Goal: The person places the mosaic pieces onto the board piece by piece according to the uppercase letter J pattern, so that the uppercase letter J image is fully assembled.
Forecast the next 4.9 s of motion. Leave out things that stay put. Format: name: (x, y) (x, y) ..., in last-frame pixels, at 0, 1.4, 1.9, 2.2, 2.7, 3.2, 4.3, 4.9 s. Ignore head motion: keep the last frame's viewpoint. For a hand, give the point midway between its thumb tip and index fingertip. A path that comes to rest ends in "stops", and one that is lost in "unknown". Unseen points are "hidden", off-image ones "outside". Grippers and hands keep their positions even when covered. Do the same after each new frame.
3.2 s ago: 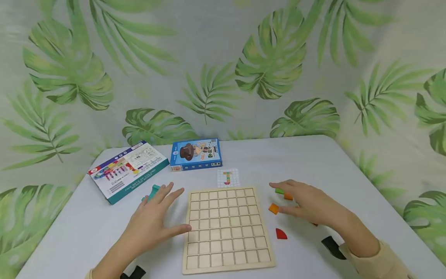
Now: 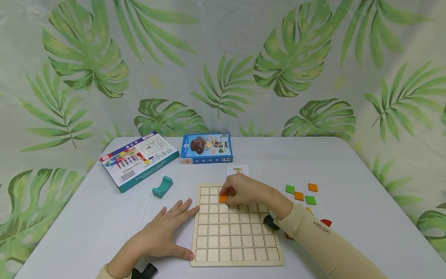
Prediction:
green square tile: (291, 189) (291, 189) (291, 189) (291, 189) (291, 189) (288, 188) (250, 189) (242, 194)
right hand: (226, 198) (259, 187) (286, 182) (290, 187) (291, 191) (289, 189) (253, 190) (245, 195)

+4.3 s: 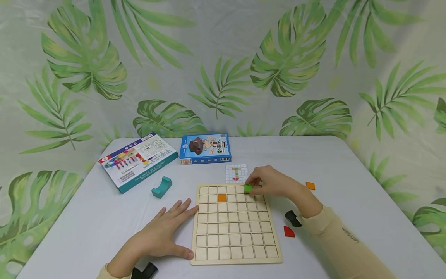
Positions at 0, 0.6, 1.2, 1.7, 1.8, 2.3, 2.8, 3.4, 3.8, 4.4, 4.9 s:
green square tile: (248, 188) (241, 193) (234, 197) stops
right hand: (251, 190) (243, 194) (237, 197) (234, 199) (234, 199) (234, 199) (234, 199) (263, 186) (291, 181) (308, 186) (310, 187)

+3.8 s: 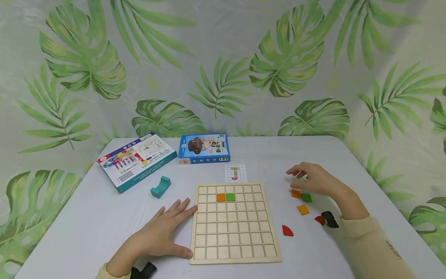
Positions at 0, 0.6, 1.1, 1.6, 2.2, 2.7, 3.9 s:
orange square tile: hidden (309, 185) (309, 185) (309, 185) (298, 182) (282, 180) (258, 184)
right hand: (290, 180) (307, 186) (308, 186) (308, 186) (297, 183) (283, 180) (258, 185)

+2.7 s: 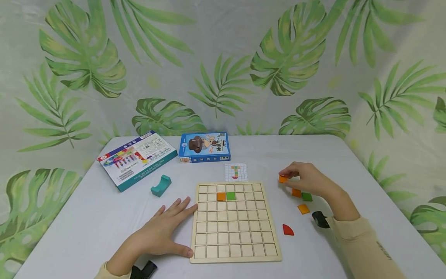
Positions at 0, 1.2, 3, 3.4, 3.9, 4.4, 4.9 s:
orange square tile: (283, 179) (258, 183) (240, 196) stops
right hand: (284, 180) (259, 184) (242, 197) (242, 197) (243, 198) (243, 198) (252, 192)

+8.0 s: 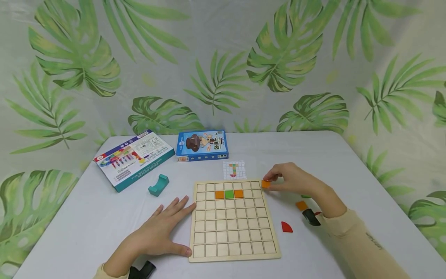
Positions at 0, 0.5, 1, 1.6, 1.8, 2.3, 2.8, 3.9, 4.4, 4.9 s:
orange square tile: (266, 184) (256, 184) (246, 187) (239, 193) (237, 195) (234, 199) (231, 202) stops
right hand: (268, 185) (259, 185) (249, 188) (242, 194) (240, 196) (237, 200) (235, 203) (233, 205) (234, 204) (256, 185)

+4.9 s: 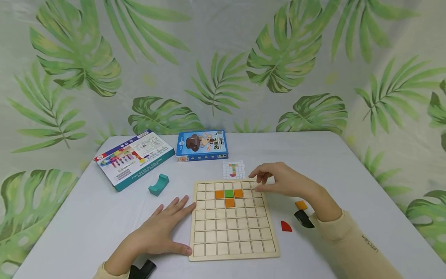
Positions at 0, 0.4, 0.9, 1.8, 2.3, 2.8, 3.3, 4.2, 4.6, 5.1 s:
green square tile: (305, 193) (305, 193) (305, 193) (305, 192) (304, 192) (297, 190) (285, 188) (260, 191) (248, 198) (238, 206)
right hand: (255, 184) (277, 181) (298, 186) (305, 194) (305, 194) (298, 192) (287, 189) (262, 193) (252, 200) (241, 207)

